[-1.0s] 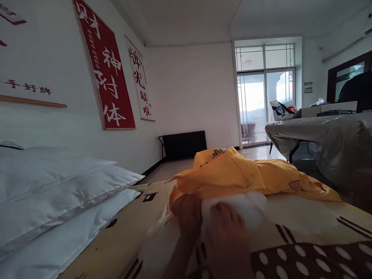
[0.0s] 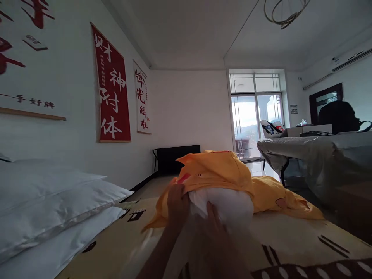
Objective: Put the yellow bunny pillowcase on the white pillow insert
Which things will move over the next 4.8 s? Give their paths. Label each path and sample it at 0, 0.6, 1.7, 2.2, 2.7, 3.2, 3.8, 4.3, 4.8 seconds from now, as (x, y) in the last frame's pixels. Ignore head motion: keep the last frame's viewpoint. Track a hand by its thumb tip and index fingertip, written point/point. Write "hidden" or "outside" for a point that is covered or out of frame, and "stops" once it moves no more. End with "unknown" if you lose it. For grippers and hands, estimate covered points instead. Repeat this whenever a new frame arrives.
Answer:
yellow bunny pillowcase: (209, 174) (165, 201) (154, 222) (159, 218) (163, 215) (165, 213) (157, 212) (170, 218) (176, 193)
white pillow insert: (224, 208) (201, 232) (207, 246) (214, 248) (201, 259) (205, 234) (191, 251) (181, 246) (174, 243)
left hand: (184, 191)/(187, 191) (186, 197)/(189, 197) (203, 201)/(205, 200) unknown
right hand: (210, 237)/(197, 215) (190, 245)/(190, 218) (197, 256)/(191, 219) (206, 232)/(202, 217) (206, 232)/(206, 215) (195, 260)/(193, 239) (224, 226)/(228, 224) (232, 209)/(226, 214) (234, 207)/(234, 216)

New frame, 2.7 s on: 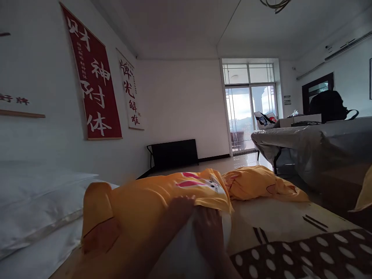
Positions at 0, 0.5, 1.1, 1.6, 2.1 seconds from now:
yellow bunny pillowcase: (154, 209) (156, 207) (147, 207) (159, 211) (164, 187)
white pillow insert: (189, 246) (196, 224) (181, 240) (173, 236) (167, 233)
left hand: (195, 204)/(192, 201) (196, 197)/(197, 194) (168, 213)/(168, 217) unknown
right hand: (197, 222)/(197, 205) (188, 247)/(186, 228) (215, 214)/(219, 213) (220, 198)/(215, 203) (223, 197)/(222, 204)

